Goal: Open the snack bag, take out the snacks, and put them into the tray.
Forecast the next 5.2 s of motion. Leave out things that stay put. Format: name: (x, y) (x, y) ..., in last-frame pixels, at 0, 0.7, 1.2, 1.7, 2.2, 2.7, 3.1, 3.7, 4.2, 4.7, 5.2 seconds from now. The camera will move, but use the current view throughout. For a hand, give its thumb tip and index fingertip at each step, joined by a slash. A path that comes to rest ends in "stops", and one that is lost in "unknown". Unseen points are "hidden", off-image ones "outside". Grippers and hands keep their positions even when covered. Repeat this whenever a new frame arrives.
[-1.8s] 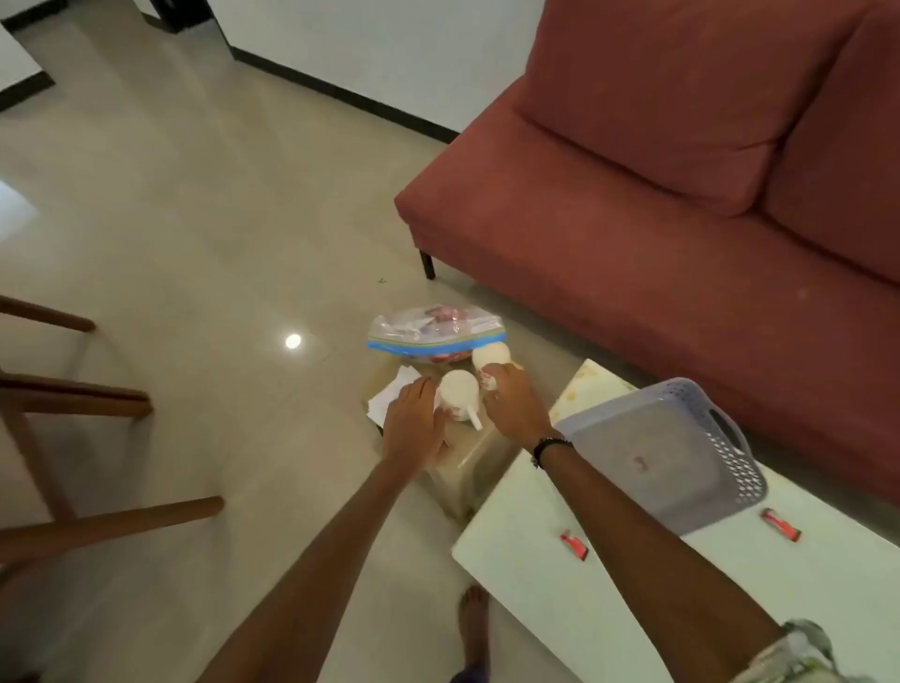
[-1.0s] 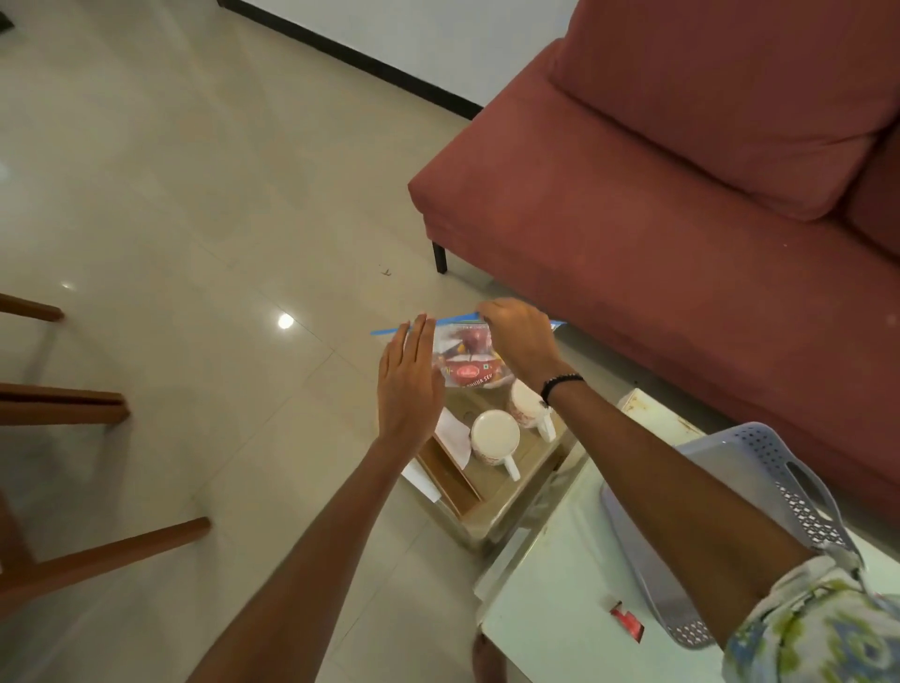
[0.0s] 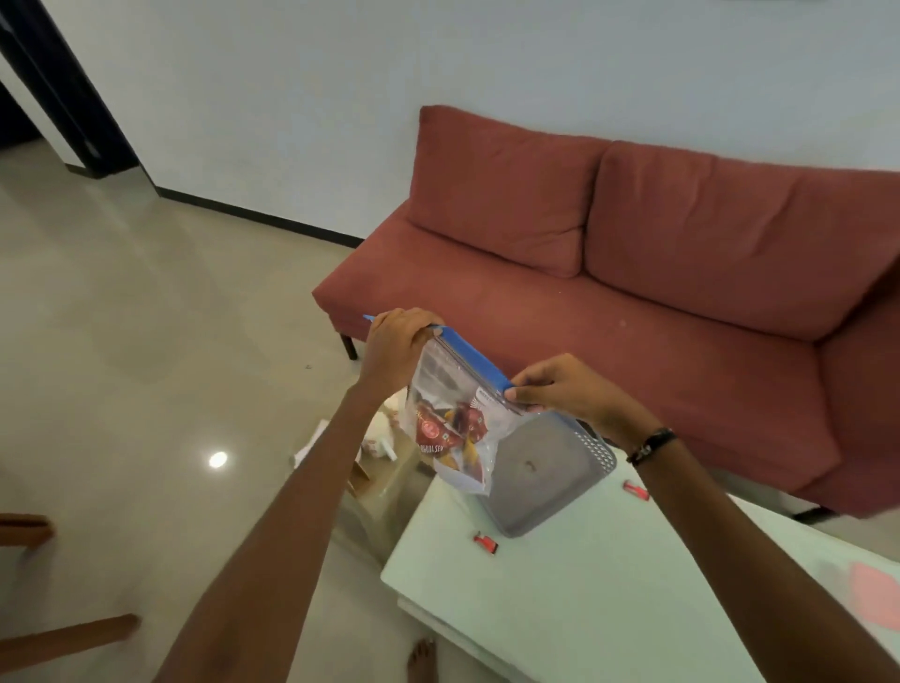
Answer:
clear zip bag with blue seal: (458, 411) outside outside outside outside outside outside outside outside outside outside
left hand: (437, 326)/(442, 329) (737, 565)/(722, 607) (746, 637)/(741, 647) (751, 659)/(748, 664) (730, 643)/(721, 654) (737, 649)/outside (738, 626)/(763, 626) (747, 646)/outside (717, 607)/(713, 625) (726, 622)/(699, 604) (707, 619)/(700, 635)
right hand: (510, 400)/(506, 403) (740, 629)/(749, 637) (773, 649)/(736, 655) (754, 651)/(734, 650) (723, 680)/outside (751, 668)/outside (777, 657)/outside (740, 619)/(768, 648) (789, 655)/(796, 669) (718, 621)/(710, 613) (740, 615)/(745, 612)

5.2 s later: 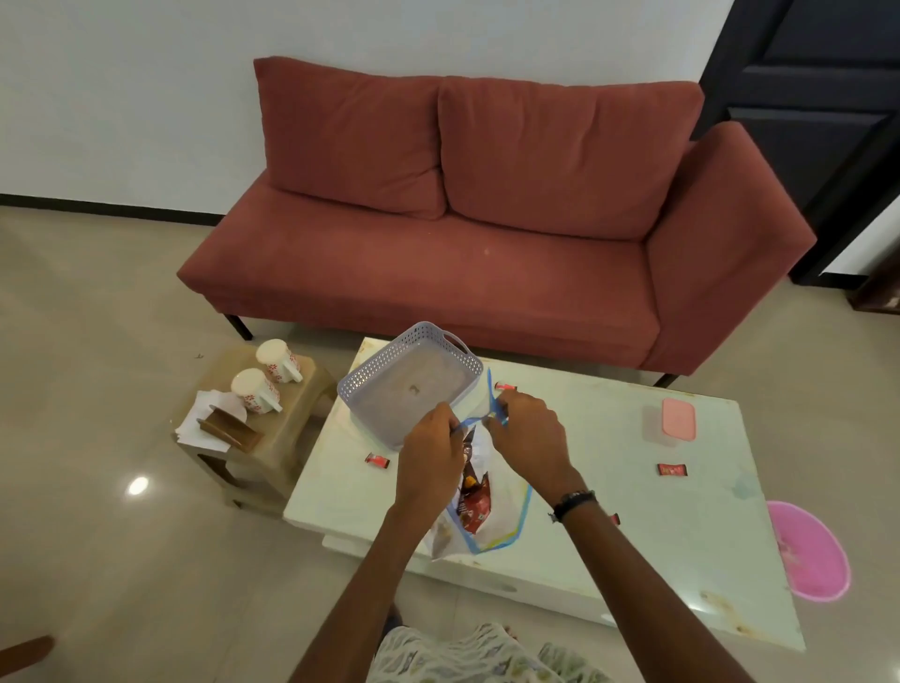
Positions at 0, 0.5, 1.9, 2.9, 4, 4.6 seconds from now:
clear zip bag with blue seal: (485, 486) (478, 463) (430, 452) (382, 344) (377, 356) (392, 368)
red and yellow snack packet: hidden hidden (425, 397) (428, 311) (424, 329) (424, 329)
left hand: (461, 419)/(454, 430) (423, 400)/(424, 414) (363, 389)/(375, 398) (335, 331)/(349, 337) (346, 343)/(350, 352) (352, 360)/(357, 369)
right hand: (489, 412)/(497, 412) (541, 408)/(532, 408) (444, 376)/(451, 386) (437, 303)/(443, 308) (390, 349)/(384, 352) (397, 402)/(403, 393)

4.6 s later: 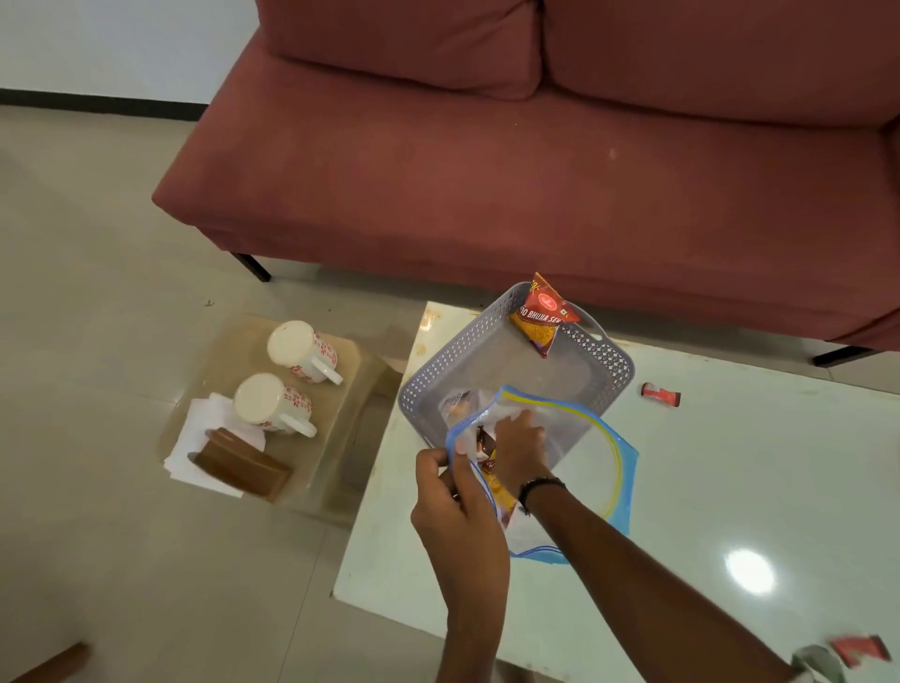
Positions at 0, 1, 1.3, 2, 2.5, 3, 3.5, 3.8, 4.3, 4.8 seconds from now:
clear zip bag with blue seal: (548, 465) (527, 401) (540, 388) (525, 394) (537, 433) (510, 447) (504, 418) (500, 396) (493, 396) (508, 383)
red and yellow snack packet: (499, 493) (604, 265) (588, 336) (591, 353) stops
salted peanuts packet: (482, 448) (482, 448) (482, 448) (482, 448) (479, 446) (493, 420) (535, 333) (597, 246) (543, 350) (549, 351)
left hand: (456, 444)/(465, 456) (443, 382)/(446, 394) (456, 377)/(460, 386) (452, 392)/(452, 404) (461, 435)/(460, 450) (432, 411)/(432, 424) (429, 399)/(429, 412) (425, 396)/(429, 411) (423, 405)/(429, 423) (437, 397)/(447, 410)
right hand: (503, 443)/(507, 422) (647, 227)/(643, 200) (603, 311)/(596, 302) (600, 313)/(590, 306) (475, 442)/(489, 428) (499, 434)/(501, 398) (551, 326)/(556, 313) (604, 242)/(607, 232) (545, 337)/(556, 338) (568, 460)/(571, 373)

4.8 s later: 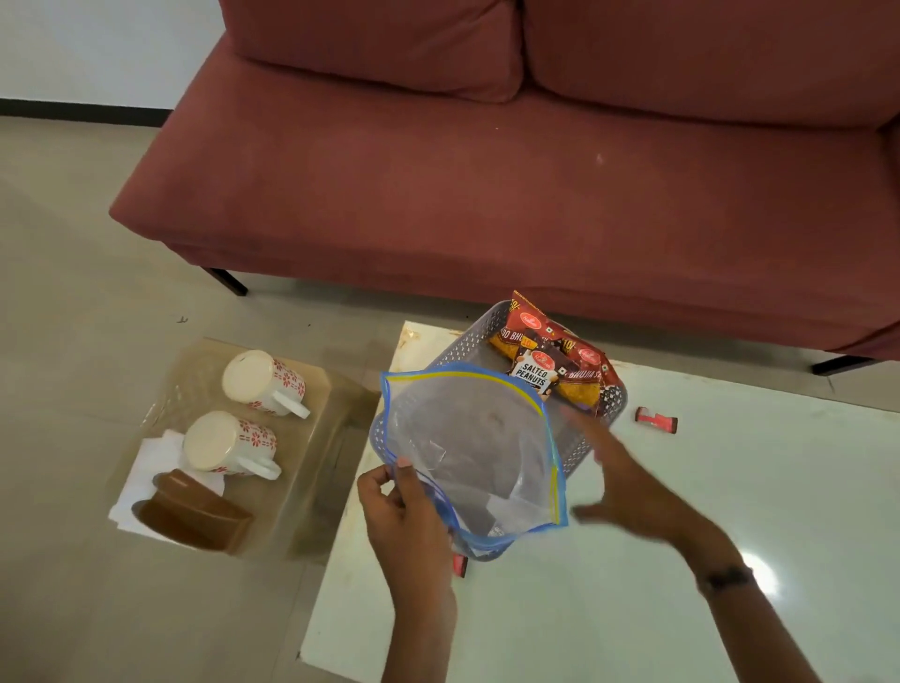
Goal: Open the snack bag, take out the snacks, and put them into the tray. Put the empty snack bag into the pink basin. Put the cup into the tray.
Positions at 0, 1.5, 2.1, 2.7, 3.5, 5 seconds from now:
clear zip bag with blue seal: (475, 453) outside outside outside outside hidden
left hand: (400, 454)/(412, 470) outside outside outside outside (262, 456)/(270, 457)
right hand: (555, 513)/(557, 411) outside outside outside outside (290, 411)/(288, 407)

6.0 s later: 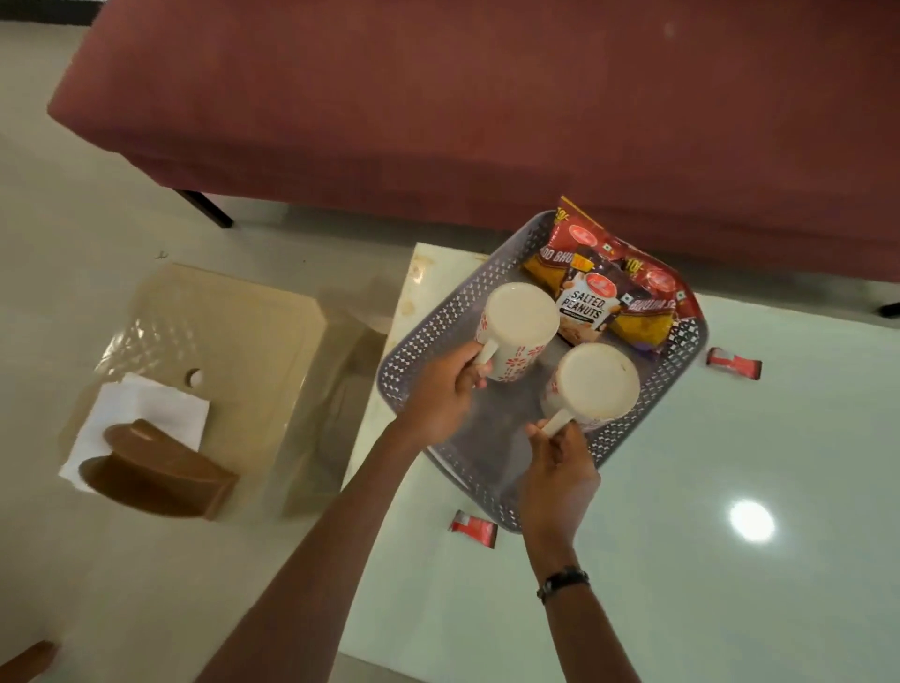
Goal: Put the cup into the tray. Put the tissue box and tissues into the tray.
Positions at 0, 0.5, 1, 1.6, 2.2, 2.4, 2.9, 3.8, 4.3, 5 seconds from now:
white mug with red flowers: (592, 387) (574, 382) stops
brown wooden tissue holder: (155, 472) (155, 472) (155, 472) (143, 469) (262, 431) (408, 399) (468, 412) (470, 424) stops
stack of white tissues: (132, 420) (132, 420) (132, 420) (132, 420) (132, 420) (132, 420) (132, 420) (167, 429) (186, 419) (228, 421)
left hand: (481, 363)/(491, 370) (478, 369)/(486, 364) (436, 384)/(439, 360) (141, 506)/(72, 492) (272, 474)/(203, 437) (419, 447)/(372, 398) (471, 446)/(448, 406) (127, 490)/(119, 499) (93, 464)/(48, 454) (134, 474)/(132, 462)
right hand: (538, 430)/(535, 431) (528, 421)/(527, 414) (522, 457)/(531, 438) (169, 472)/(176, 460) (301, 448)/(297, 434) (452, 426)/(450, 419) (501, 433)/(500, 430) (172, 415)/(184, 383) (171, 426)/(186, 379) (190, 451)/(193, 433)

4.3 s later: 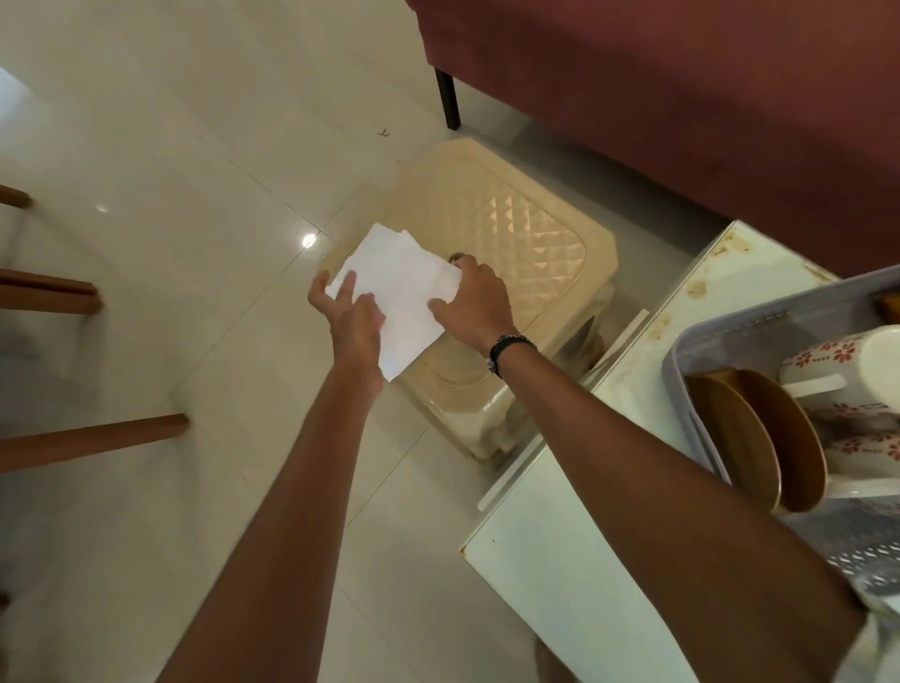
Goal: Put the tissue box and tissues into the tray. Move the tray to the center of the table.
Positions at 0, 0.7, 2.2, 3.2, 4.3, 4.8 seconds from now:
stack of white tissues: (398, 296) (423, 315) (639, 364) (640, 423) stops
grey perforated plastic tray: (802, 430) (802, 430) (802, 430) (802, 430) outside outside
left hand: (367, 303)/(331, 274) (405, 331)/(403, 318) (809, 434)/(790, 436) (737, 441)/(682, 422) outside outside
right hand: (434, 300)/(456, 261) (463, 334)/(466, 318) (808, 438)/(819, 430) outside outside outside

